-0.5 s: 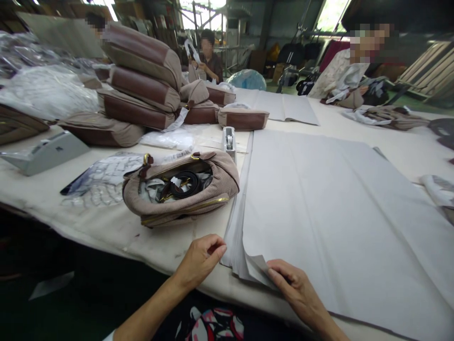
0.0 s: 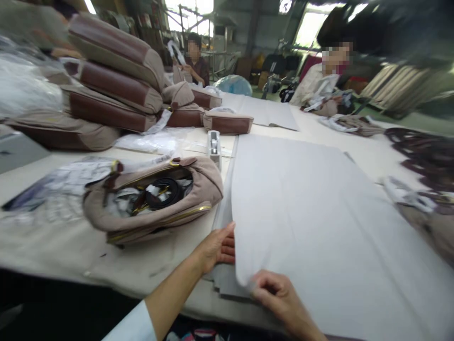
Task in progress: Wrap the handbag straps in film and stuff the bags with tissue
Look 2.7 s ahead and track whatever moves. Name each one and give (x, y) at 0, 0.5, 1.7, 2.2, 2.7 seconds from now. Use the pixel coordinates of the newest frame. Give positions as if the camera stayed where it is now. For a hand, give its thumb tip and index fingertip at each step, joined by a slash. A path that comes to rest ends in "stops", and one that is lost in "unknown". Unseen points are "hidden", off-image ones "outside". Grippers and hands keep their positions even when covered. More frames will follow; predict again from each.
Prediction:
white tissue paper sheet: (323, 227) (291, 224) (292, 221) (256, 218) (206, 211)
left hand: (232, 222)/(237, 238) (233, 222)/(230, 220) (280, 233)/(275, 232) (276, 262)/(275, 256) (214, 258)/(215, 237)
right hand: (246, 290)/(252, 300) (333, 233)/(334, 228) (287, 237)/(276, 225) (273, 216)/(251, 213) (238, 247)/(241, 246)

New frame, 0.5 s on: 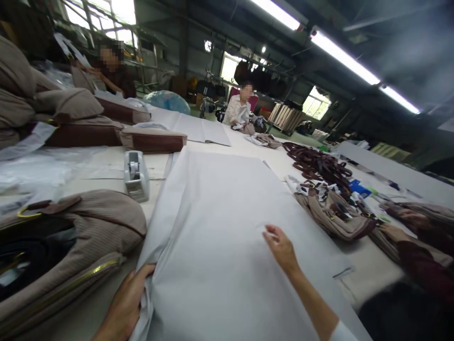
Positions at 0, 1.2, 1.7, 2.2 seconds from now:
white tissue paper sheet: (227, 242) (223, 242) (181, 255) (95, 279)
left hand: (164, 264)/(163, 262) (211, 262)/(211, 258) (204, 304)/(207, 293) outside/(124, 307)
right hand: (262, 236)/(263, 230) (224, 258)/(214, 249) (200, 246)/(179, 248) (172, 297)/(177, 293)

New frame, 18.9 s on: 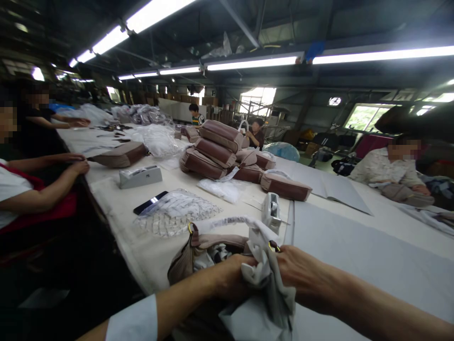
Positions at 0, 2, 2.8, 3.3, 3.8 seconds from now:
taupe handbag with brown trim: (223, 279) (237, 312) (242, 298) (243, 302) (233, 299)
white tissue paper sheet: (259, 279) (228, 283) (252, 285) stops
left hand: (257, 286)/(262, 289) (283, 313)/(283, 300) (217, 316)/(216, 284) (213, 308)/(202, 297) (207, 309)/(202, 287)
right hand: (274, 272)/(280, 288) (286, 312)/(298, 324) (302, 319)/(294, 305) (301, 318)/(299, 313) (284, 306)/(265, 295)

